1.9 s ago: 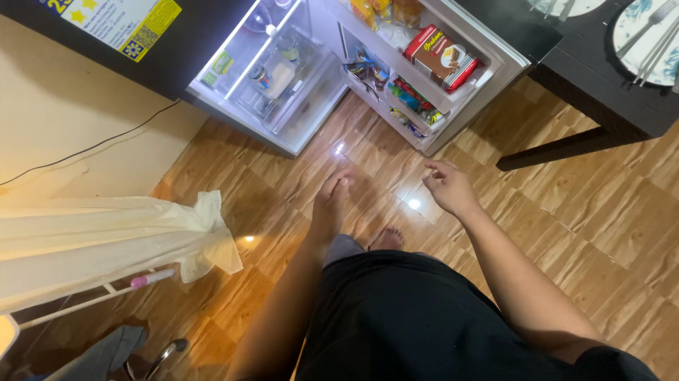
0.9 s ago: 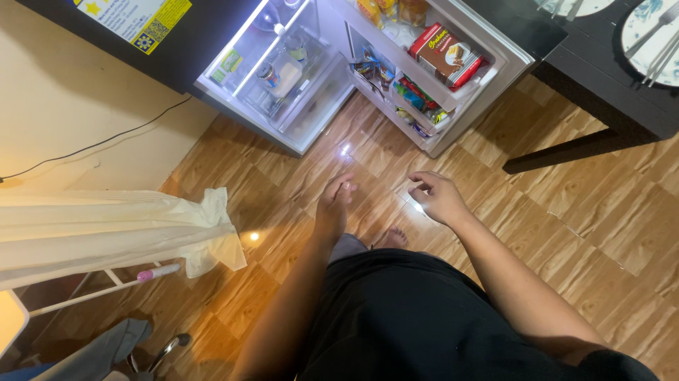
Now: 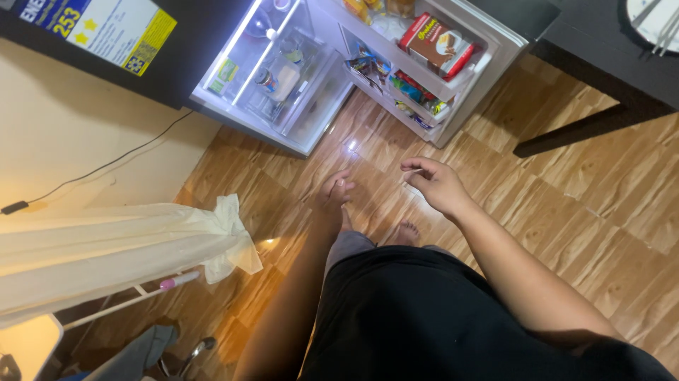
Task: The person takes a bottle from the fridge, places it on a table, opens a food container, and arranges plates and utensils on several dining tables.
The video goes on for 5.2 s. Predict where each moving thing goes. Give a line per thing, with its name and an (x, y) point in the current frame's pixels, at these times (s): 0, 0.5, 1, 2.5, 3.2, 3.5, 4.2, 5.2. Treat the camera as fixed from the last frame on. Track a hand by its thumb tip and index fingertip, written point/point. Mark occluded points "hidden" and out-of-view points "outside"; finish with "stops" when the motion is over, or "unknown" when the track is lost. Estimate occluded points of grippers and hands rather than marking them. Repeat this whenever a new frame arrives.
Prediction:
left hand: (340, 180)/(348, 170) (350, 177)/(358, 170) (352, 175)/(363, 169) (353, 173)/(365, 166) (355, 172)/(369, 167) (354, 173)/(368, 168) stops

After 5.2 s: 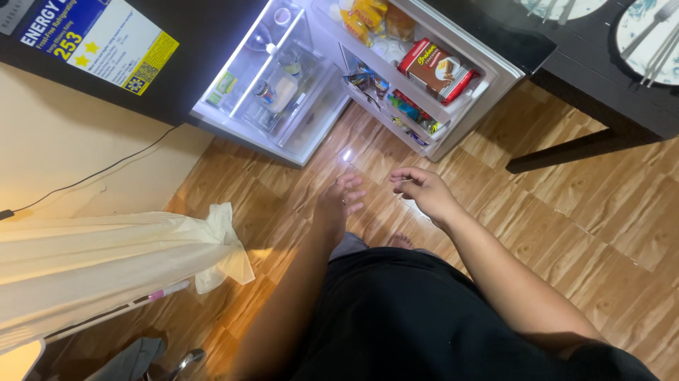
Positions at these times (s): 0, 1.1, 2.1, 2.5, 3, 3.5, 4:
cola bottle with red label and white cap: (259, 40) (259, 40) hidden hidden hidden outside (384, 53)
left hand: (340, 179)/(355, 175) (352, 162)/(362, 155) (393, 29)/(402, 31) (403, 15)/(411, 17) (396, 23)/(403, 22) (386, 40)/(402, 29) (381, 132)/(400, 138)
right hand: (399, 184)/(392, 175) (403, 170)/(396, 162) (420, 27)/(416, 27) (419, 11)/(419, 8) (407, 4)/(410, 10) (413, 42)/(425, 46) (400, 149)/(412, 153)

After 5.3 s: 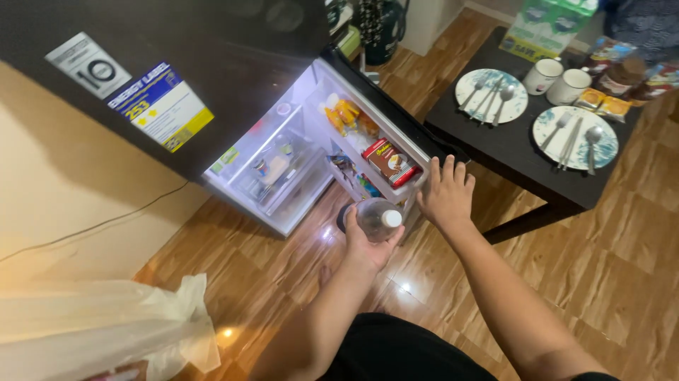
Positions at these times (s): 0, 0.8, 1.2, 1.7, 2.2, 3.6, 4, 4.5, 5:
cola bottle with red label and white cap: (370, 219) (304, 256) (295, 254) (288, 242) (303, 250) outside outside outside outside
dark lower fridge door with shelves: (384, 148) (362, 176) (361, 165) (356, 161) (322, 184) hidden hidden hidden hidden
left hand: (350, 207)/(373, 210) (281, 245)/(305, 238) (274, 242)/(302, 239) (270, 231)/(299, 229) (290, 233)/(319, 235) outside outside outside outside
right hand: (419, 195)/(437, 158) (358, 251)/(351, 227) (329, 233)/(321, 207) (308, 209)/(303, 194) (325, 258)/(321, 239) outside outside outside outside

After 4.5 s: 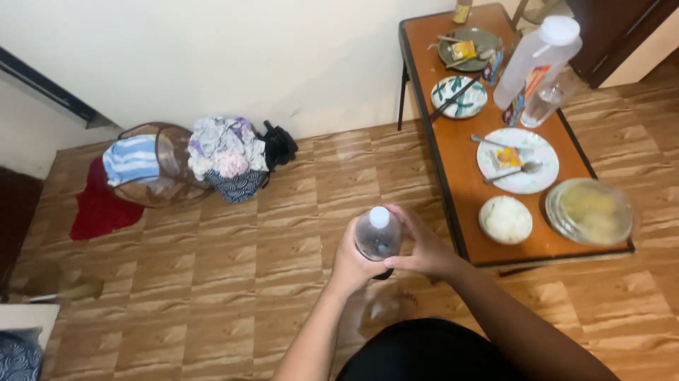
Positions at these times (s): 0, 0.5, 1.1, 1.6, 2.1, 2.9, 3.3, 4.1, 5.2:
cola bottle with red label and white cap: (378, 240) (380, 172) (400, 109) (447, 61) (496, 33) (505, 27) (499, 34) (489, 13) (489, 13)
left hand: (395, 259)/(372, 216) (387, 159)/(372, 126) (382, 73)/(396, 43) (440, 19)/outside outside outside outside outside (419, 160)/(442, 164)
right hand: (387, 265)/(391, 206) (372, 165)/(392, 125) (388, 81)/(415, 55) (436, 18)/outside outside outside outside (473, 26)/(488, 26) (398, 218)/(411, 223)

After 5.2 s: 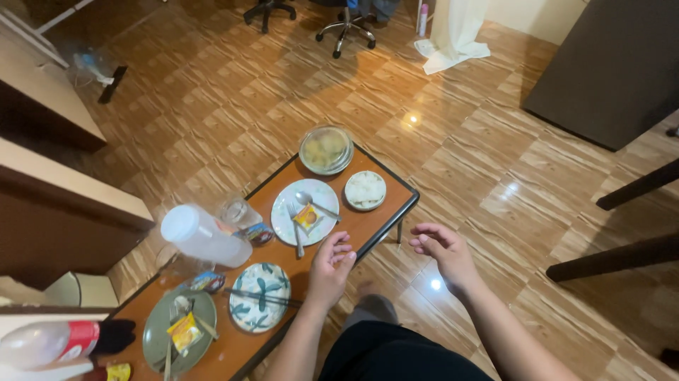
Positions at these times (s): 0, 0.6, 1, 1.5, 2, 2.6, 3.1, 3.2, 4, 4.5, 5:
round clear glass lid: (326, 148) (326, 148) (326, 148) (326, 148) (326, 148) (300, 143) (300, 145) (301, 144) (318, 123) stops
left hand: (353, 255)/(346, 234) (388, 194)/(385, 179) (387, 160)/(384, 159) (363, 154)/(359, 154) (338, 157)/(334, 160) (314, 154)/(310, 164) (311, 147)/(303, 163) (311, 145)/(303, 161) (330, 136)/(325, 141) stops
right hand: (422, 238)/(416, 228) (437, 191)/(433, 185) (441, 139)/(434, 138) (384, 100)/(376, 102) (330, 116)/(326, 121) (294, 129)/(282, 129) (297, 135)/(291, 134) (298, 135)/(290, 135) (318, 115)/(306, 105) stops

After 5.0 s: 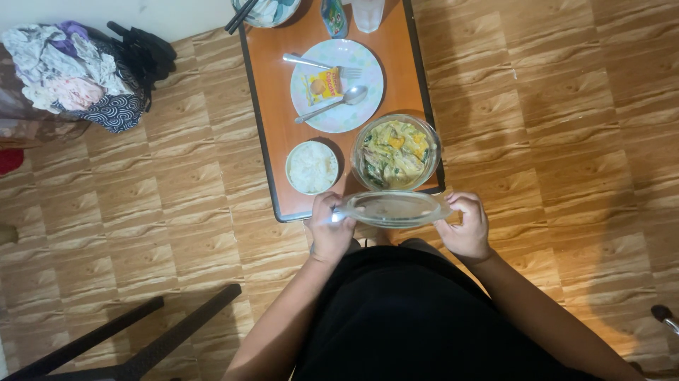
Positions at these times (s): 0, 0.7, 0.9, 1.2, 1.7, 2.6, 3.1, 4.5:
round clear glass lid: (396, 208) (398, 163) (398, 154) (396, 154) (396, 156) (398, 160) (398, 160) hidden
left hand: (358, 210)/(340, 202) (369, 187)/(344, 157) (369, 171)/(347, 142) (367, 169)/(352, 150) (370, 170)/(356, 150) (387, 187)/(362, 151) (344, 219)/(300, 184) outside
right hand: (433, 213)/(455, 205) (430, 180)/(455, 161) (425, 162)/(448, 142) (420, 158)/(440, 141) (421, 159)/(437, 151) (417, 178)/(440, 142) (393, 196)/(406, 153) outside

